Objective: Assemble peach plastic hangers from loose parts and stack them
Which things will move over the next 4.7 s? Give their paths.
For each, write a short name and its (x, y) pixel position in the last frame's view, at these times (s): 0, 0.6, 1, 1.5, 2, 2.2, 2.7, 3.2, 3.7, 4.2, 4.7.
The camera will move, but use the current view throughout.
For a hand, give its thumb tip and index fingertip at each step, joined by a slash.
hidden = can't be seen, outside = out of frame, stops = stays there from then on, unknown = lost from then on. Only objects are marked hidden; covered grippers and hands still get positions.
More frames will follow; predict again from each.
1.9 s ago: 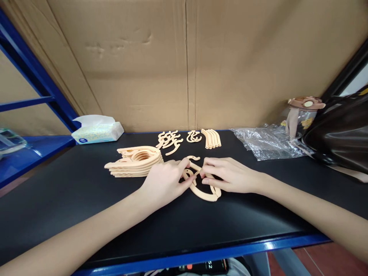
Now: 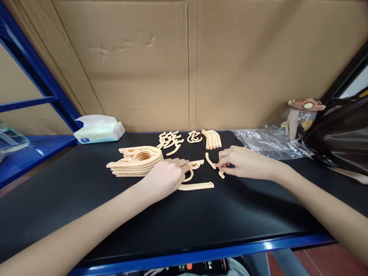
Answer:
partly assembled peach plastic hanger: (189, 176) (191, 178) (193, 176) (195, 169) (194, 167) (194, 166) (194, 166) (195, 167) stops
left hand: (182, 172)/(189, 172) (198, 195)/(196, 187) (197, 185)/(195, 186) (197, 174)/(193, 179) (197, 172)/(193, 179) (198, 173)/(196, 177) (198, 175)/(200, 178) (198, 175)/(198, 180) (198, 176)/(199, 181) stops
right hand: (222, 168)/(224, 175) (224, 170)/(220, 176) (219, 175)/(217, 176) (214, 162)/(219, 166) (212, 164)/(216, 172) (210, 167)/(218, 173) (208, 166)/(219, 170) (210, 168)/(218, 168) (210, 169)/(218, 170) (209, 170)/(219, 171) (213, 171)/(223, 174)

